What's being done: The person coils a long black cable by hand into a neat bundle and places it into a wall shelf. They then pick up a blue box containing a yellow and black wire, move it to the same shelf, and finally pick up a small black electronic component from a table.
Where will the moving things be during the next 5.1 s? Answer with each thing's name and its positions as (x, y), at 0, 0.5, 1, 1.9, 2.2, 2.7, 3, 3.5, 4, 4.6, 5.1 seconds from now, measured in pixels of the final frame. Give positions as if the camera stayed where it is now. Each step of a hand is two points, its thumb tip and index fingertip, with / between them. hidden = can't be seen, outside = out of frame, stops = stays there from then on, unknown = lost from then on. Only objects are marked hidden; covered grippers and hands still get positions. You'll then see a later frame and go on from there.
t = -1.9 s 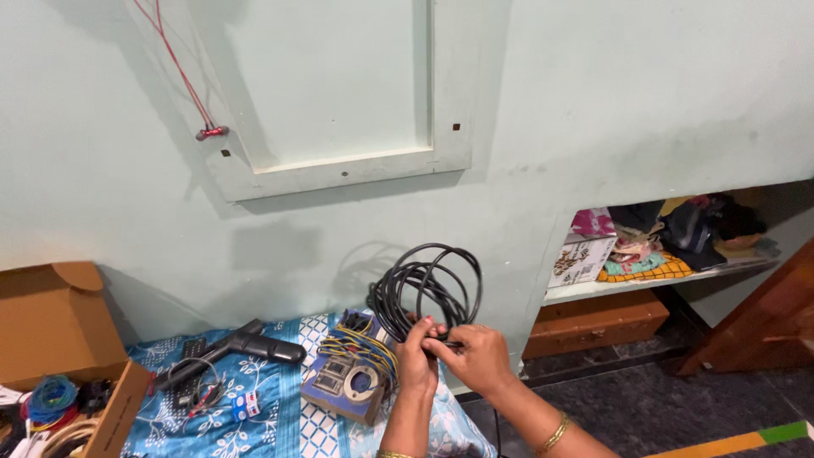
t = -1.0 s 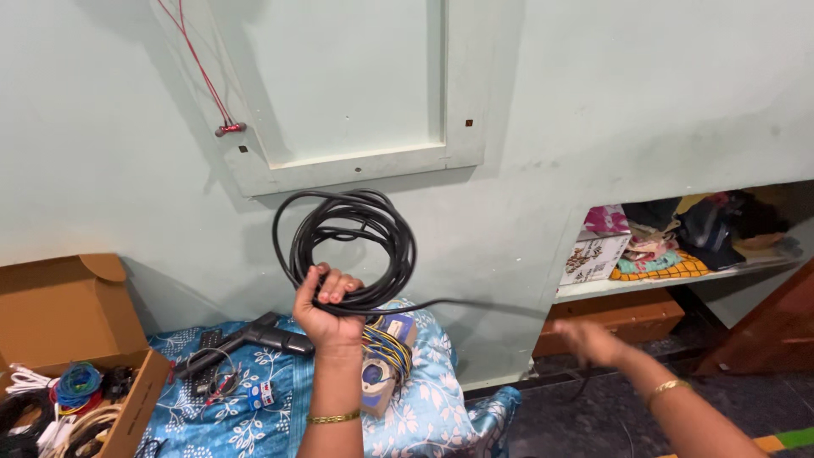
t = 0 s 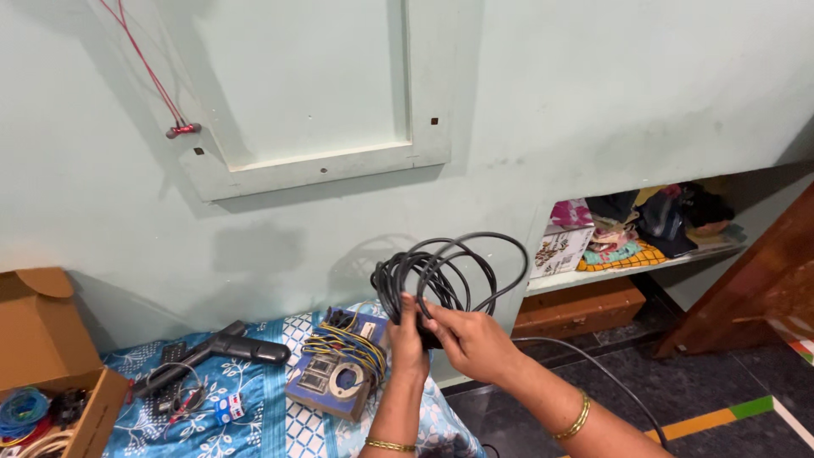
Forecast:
long black coiled cable: (439, 286) (411, 273) (399, 281) (421, 290) (426, 303) (449, 295) (425, 289) (474, 319) (460, 311) (390, 238) (386, 250)
left hand: (404, 296)/(422, 307) (373, 282)/(381, 290) (401, 284)/(400, 290) (431, 296)/(432, 301) (418, 302)/(421, 312) (398, 315)/(437, 319) (397, 304)/(398, 313) (444, 368)/(441, 356) (433, 309)/(433, 313) (353, 250)/(355, 246) (363, 251)/(354, 257)
right hand: (434, 325)/(427, 309) (559, 372)/(565, 374) (615, 246)/(604, 248) (510, 290)/(503, 274) (507, 354)/(514, 328) (431, 340)/(418, 313) (442, 366)/(453, 335) (501, 331)/(500, 259) (490, 295)/(502, 279) (513, 378)/(519, 392) (585, 265)/(572, 268)

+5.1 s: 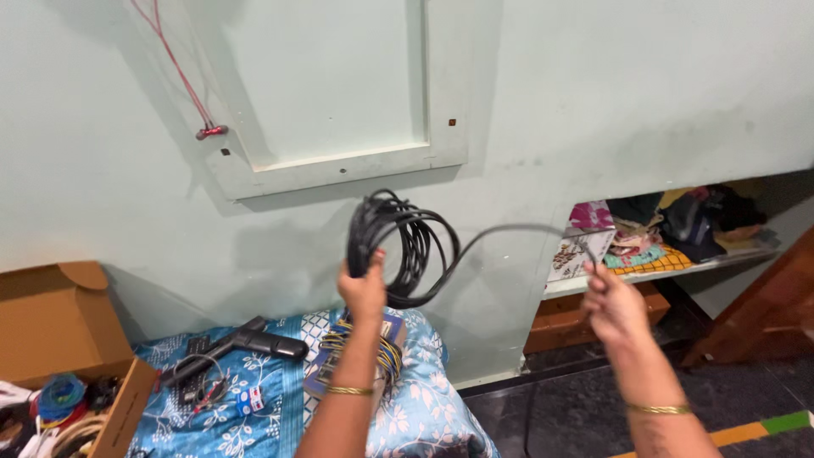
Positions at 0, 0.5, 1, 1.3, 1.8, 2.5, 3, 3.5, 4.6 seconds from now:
long black coiled cable: (401, 248) (458, 273) (404, 263) (373, 268) (377, 270) (452, 275) (413, 257) (391, 256) (417, 265)
left hand: (378, 249)/(369, 254) (417, 285)/(437, 300) (373, 276)/(379, 294) (344, 286)/(352, 306) (390, 292)/(388, 297) (431, 303)/(437, 301) (383, 277)/(389, 285) (389, 283)/(388, 281) (387, 278)/(393, 296)
right hand: (601, 264)/(588, 267) (444, 313)/(436, 287) (503, 380)/(514, 392) (560, 392)/(571, 421) (604, 261)/(593, 258) (460, 324)/(448, 304) (549, 387)/(547, 378) (597, 295)/(601, 316) (544, 377)/(549, 373)

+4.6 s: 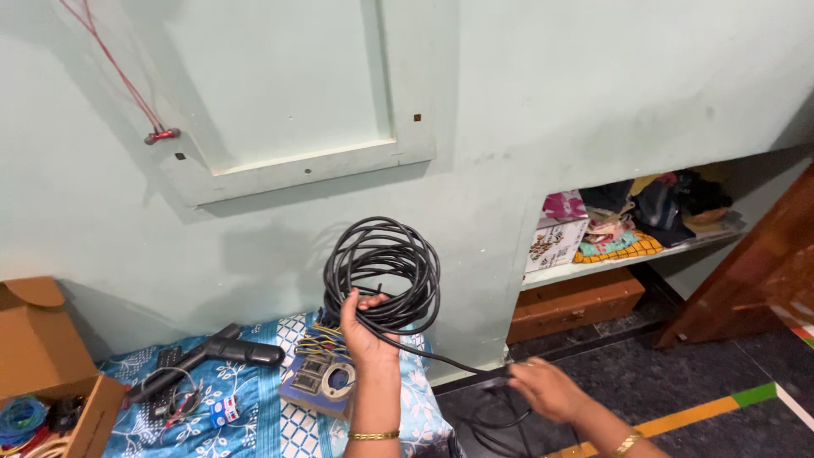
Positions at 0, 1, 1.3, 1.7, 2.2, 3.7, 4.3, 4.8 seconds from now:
long black coiled cable: (382, 277) (360, 284) (335, 298) (350, 299) (427, 290) (485, 265) (462, 265) (423, 252)
left hand: (351, 293)/(357, 310) (358, 296)/(349, 300) (334, 301)/(325, 303) (369, 301)/(340, 307) (457, 317)/(435, 305) (508, 292)/(498, 285) (473, 275)/(466, 273) (443, 258)/(435, 255)
right hand: (513, 384)/(519, 379) (605, 298)/(616, 305) (628, 344)/(636, 359) (612, 313)/(599, 309) (460, 304)/(456, 278) (555, 339)/(559, 336) (731, 259)/(706, 265) (781, 228)/(765, 235)

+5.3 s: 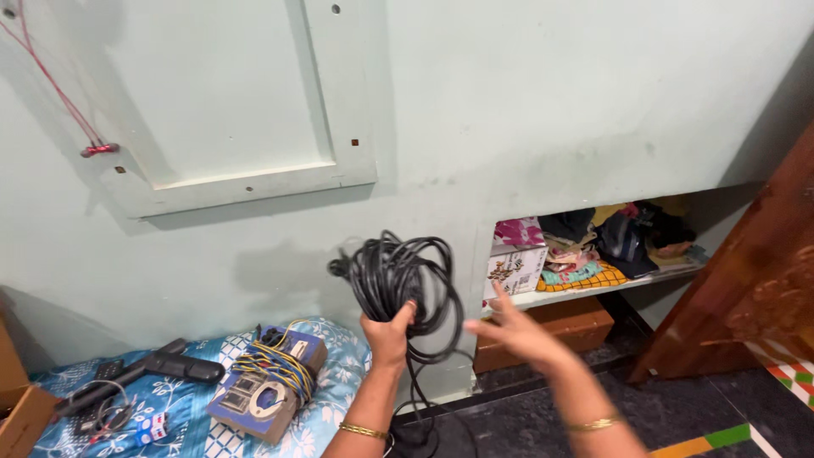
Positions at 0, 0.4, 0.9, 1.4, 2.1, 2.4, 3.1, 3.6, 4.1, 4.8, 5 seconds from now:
long black coiled cable: (399, 288) (384, 338) (293, 366) (278, 375) (284, 370) (285, 372) (285, 376) (288, 384) (295, 378) (375, 344) (416, 314)
left hand: (409, 304)/(406, 303) (346, 354)/(363, 340) (240, 402)/(265, 381) (250, 369)/(241, 357) (251, 363)/(240, 360) (252, 364)/(241, 363) (253, 363)/(243, 363) (256, 371)/(247, 369) (261, 376)/(252, 374) (356, 333)/(334, 311) (388, 325)/(389, 309)
right hand: (470, 326)/(496, 287) (402, 333)/(420, 276) (324, 353)/(327, 281) (295, 351)/(309, 317) (303, 348)/(319, 328) (302, 352)/(320, 333) (305, 353)/(325, 334) (309, 361)/(329, 342) (319, 365)/(335, 349) (405, 332)/(412, 310) (446, 316)/(452, 298)

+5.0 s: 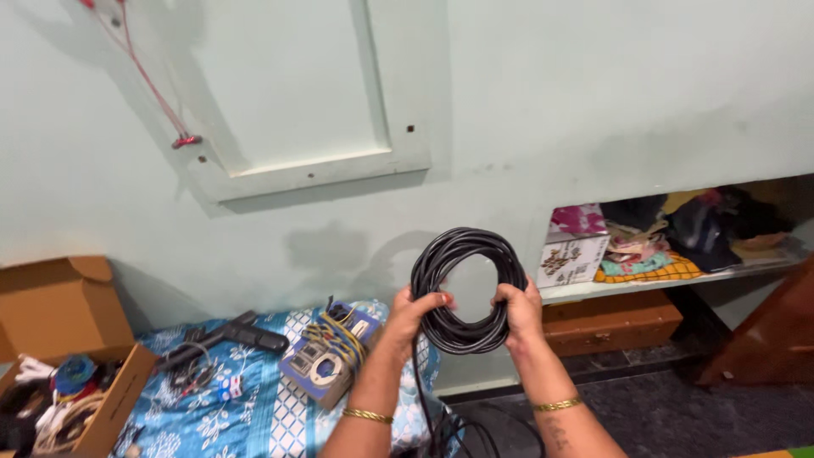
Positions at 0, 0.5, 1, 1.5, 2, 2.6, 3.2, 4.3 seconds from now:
long black coiled cable: (468, 290) (496, 231) (464, 204) (452, 214) (452, 216) (434, 227) (448, 198) (441, 232)
left hand: (443, 298)/(443, 284) (473, 238)/(469, 227) (444, 217)/(438, 213) (432, 223)/(429, 220) (431, 222)/(429, 220) (415, 235)/(415, 239) (427, 214)/(425, 210) (425, 235)/(419, 237)
right hand: (497, 293)/(502, 277) (536, 295)/(534, 271) (613, 277)/(616, 251) (616, 280)/(615, 267) (725, 238)/(708, 246) (706, 250)/(706, 250) (596, 323)/(595, 341) (626, 383)/(629, 392)

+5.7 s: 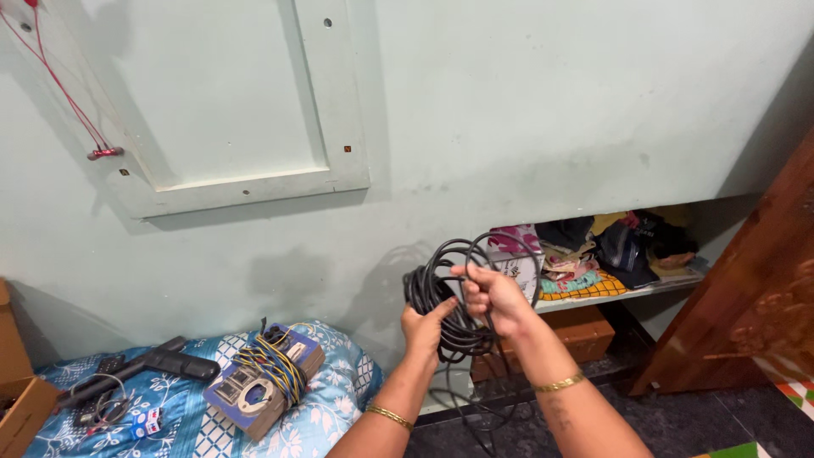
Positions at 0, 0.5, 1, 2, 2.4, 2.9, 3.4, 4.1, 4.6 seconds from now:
long black coiled cable: (455, 298) (448, 302) (483, 305) (433, 291) (439, 290) (467, 316) (464, 302) (445, 209) (341, 198)
left hand: (451, 299)/(439, 292) (474, 318)/(450, 302) (465, 323)/(465, 304) (415, 276)/(416, 277) (446, 296)/(436, 289) (459, 344)/(457, 331) (445, 319)/(448, 305) (423, 233)/(420, 231) (325, 230)/(327, 231)
right hand: (470, 264)/(454, 272) (508, 260)/(508, 253) (459, 298)/(455, 276) (484, 341)/(485, 323) (457, 335)/(456, 326) (489, 306)/(478, 307) (493, 302)/(490, 296) (444, 379)/(439, 373) (615, 353)/(604, 336)

